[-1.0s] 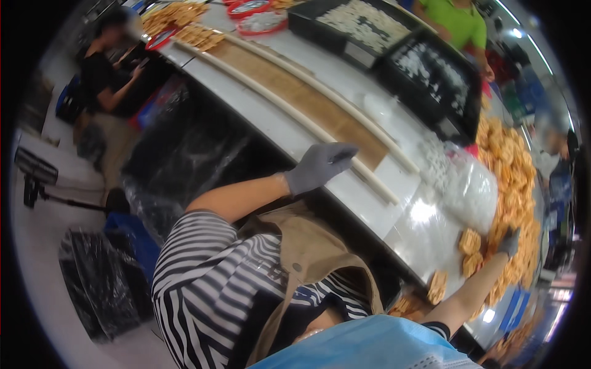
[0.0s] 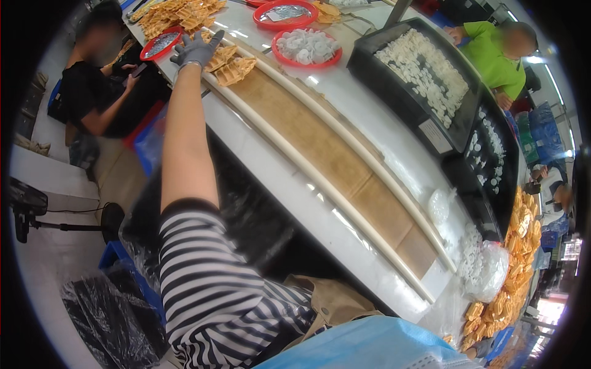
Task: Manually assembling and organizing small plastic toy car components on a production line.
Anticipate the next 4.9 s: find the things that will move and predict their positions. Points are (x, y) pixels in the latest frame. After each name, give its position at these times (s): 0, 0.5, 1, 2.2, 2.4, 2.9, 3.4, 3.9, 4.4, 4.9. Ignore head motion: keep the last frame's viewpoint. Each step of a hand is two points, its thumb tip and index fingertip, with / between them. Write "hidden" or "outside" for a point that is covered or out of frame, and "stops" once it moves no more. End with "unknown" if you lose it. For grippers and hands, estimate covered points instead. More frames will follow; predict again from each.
orange plastic toy car housing: (235, 71) (239, 72) (291, 118) (436, 268) (434, 265) (435, 269) stops
orange plastic toy car housing: (220, 57) (225, 60) (270, 101) (424, 254) stops
orange plastic toy car housing: hidden hidden (247, 81) (422, 249) (422, 248) (410, 236) (412, 240) (409, 236) stops
orange plastic toy car housing: hidden hidden (226, 68) (406, 232) (406, 229) (393, 211) (392, 212) (385, 205) (381, 206) (367, 189)
left hand: (222, 34)/(197, 28) (230, 43)/(213, 36) (276, 70)/(252, 60) (413, 234)/(403, 200) (408, 238)/(403, 203) (398, 231)/(403, 197) (404, 247)/(411, 208) (399, 233)/(407, 207) (408, 235)/(412, 202) (371, 201)/(364, 163)
right hand: (495, 337)/(492, 337) (508, 311)/(508, 308) (483, 266)/(487, 257) (433, 267)/(446, 256) (433, 268)/(446, 256) (437, 272)/(445, 260) (451, 272)/(456, 264) (455, 242)/(455, 232) (456, 249)/(458, 241) (452, 241)/(452, 235)

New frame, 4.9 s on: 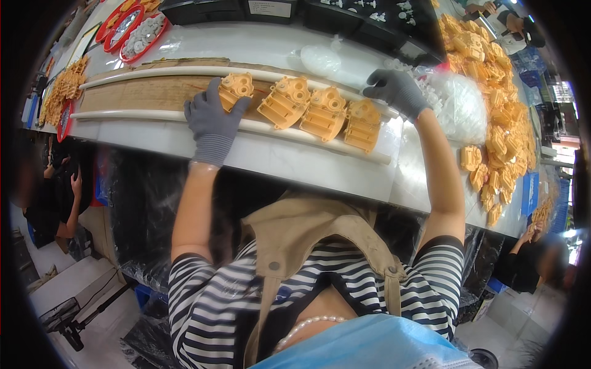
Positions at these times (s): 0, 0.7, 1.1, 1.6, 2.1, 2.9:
orange plastic toy car housing: (233, 94) (246, 94) stops
small white plastic gear: hidden hidden hidden (348, 47) (384, 103) (371, 112)
left hand: (247, 102)/(217, 77) (276, 123)/(251, 86) (309, 144)/(302, 112) (309, 139)/(302, 108) (359, 184)/(374, 160) (360, 181)/(375, 155)
right hand: (372, 87)/(373, 83) (364, 64)/(364, 66) (344, 62)/(342, 62) (356, 50)/(350, 48) (392, 103)/(389, 99) (384, 127)/(377, 112)

